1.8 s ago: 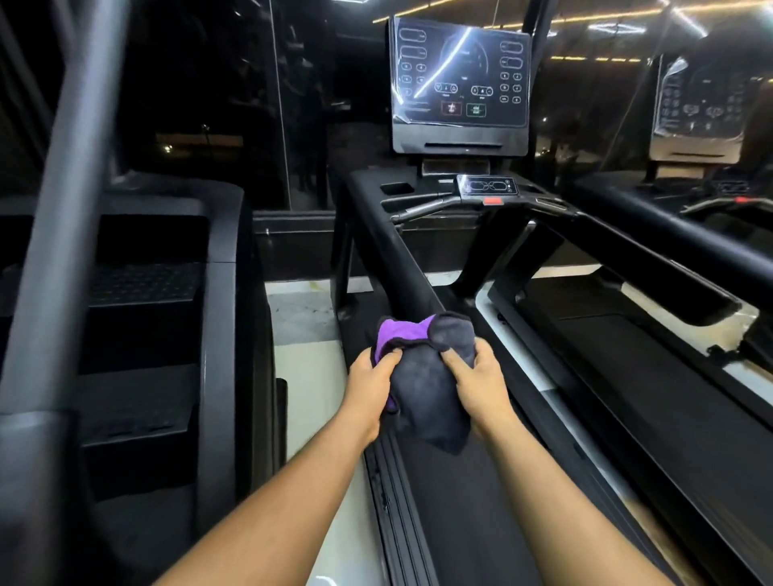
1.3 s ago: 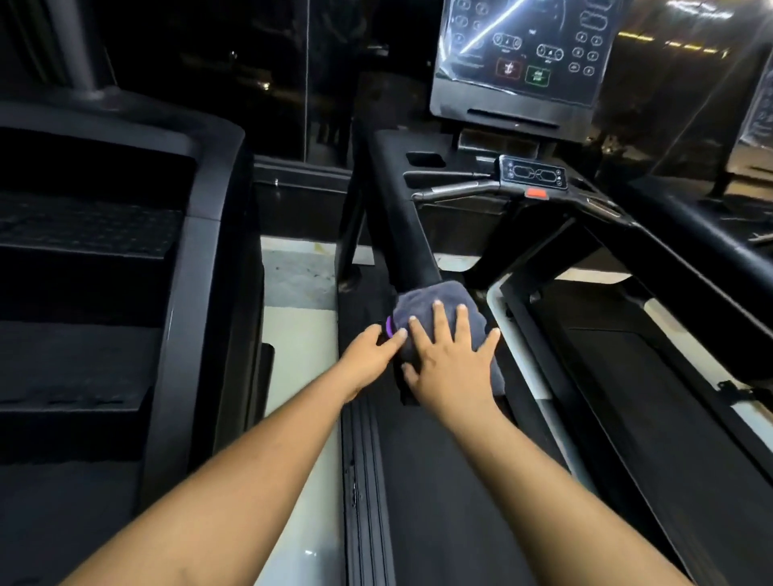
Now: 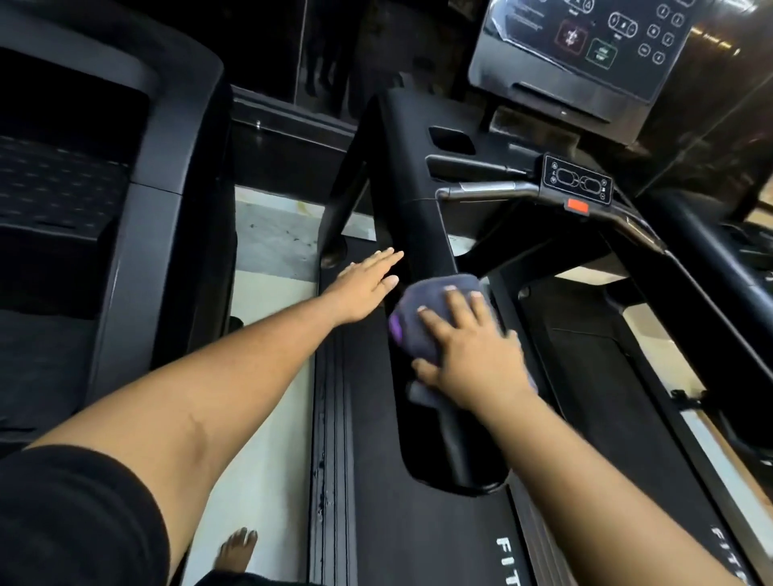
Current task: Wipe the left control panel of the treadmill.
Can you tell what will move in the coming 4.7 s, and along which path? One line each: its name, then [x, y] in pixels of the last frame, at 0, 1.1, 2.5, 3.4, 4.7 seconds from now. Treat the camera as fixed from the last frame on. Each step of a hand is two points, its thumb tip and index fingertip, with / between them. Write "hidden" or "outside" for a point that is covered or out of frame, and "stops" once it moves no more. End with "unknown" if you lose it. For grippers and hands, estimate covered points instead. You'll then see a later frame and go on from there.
purple and gray towel: [444, 324] [423, 225] [438, 400] [429, 234] [401, 219]
left hand: [392, 277]/[398, 251] [375, 206]/[378, 194] [410, 278]/[397, 251] [387, 204]/[384, 188] [377, 159]/[380, 150]
right hand: [415, 363]/[423, 307] [388, 247]/[393, 213] [388, 468]/[383, 429] [397, 250]/[409, 210] [367, 251]/[367, 231]

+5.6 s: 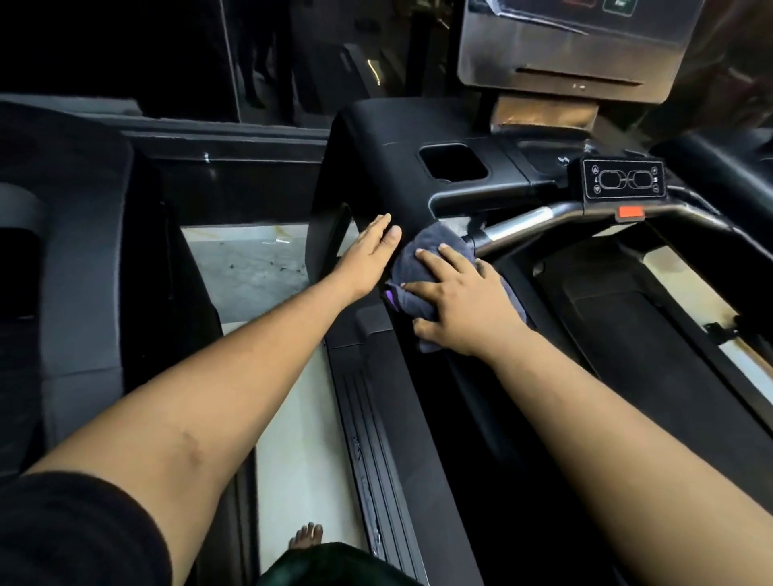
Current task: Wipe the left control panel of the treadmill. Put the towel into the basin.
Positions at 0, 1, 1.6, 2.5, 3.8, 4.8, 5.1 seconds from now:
purple and gray towel: [442, 280] outside outside hidden hidden hidden hidden
left hand: [396, 231]/[389, 218] [549, 581]/[504, 585] outside unknown
right hand: [415, 322]/[406, 287] outside outside unknown

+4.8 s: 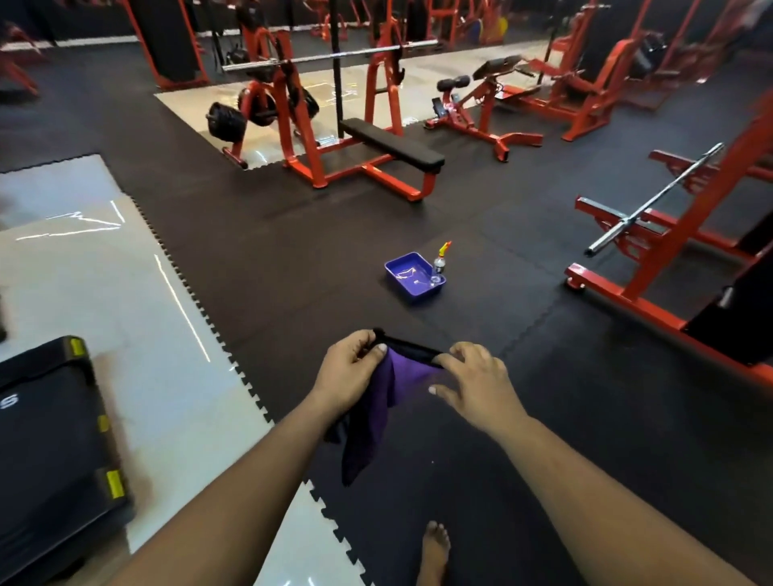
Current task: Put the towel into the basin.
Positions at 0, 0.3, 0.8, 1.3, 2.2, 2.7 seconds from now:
purple and gray towel: [379, 393] [433, 303] [425, 234] [434, 221] [431, 196] [418, 208]
left hand: [382, 349]/[377, 361] [404, 268]/[408, 277] [405, 192]/[414, 215] [425, 226]/[412, 214] [419, 195]/[421, 198] [410, 214]/[410, 214]
right hand: [431, 389]/[437, 363] [448, 290]/[457, 272] [446, 239]/[443, 235] [444, 226]/[454, 217] [443, 190]/[440, 193] [431, 208]/[427, 208]

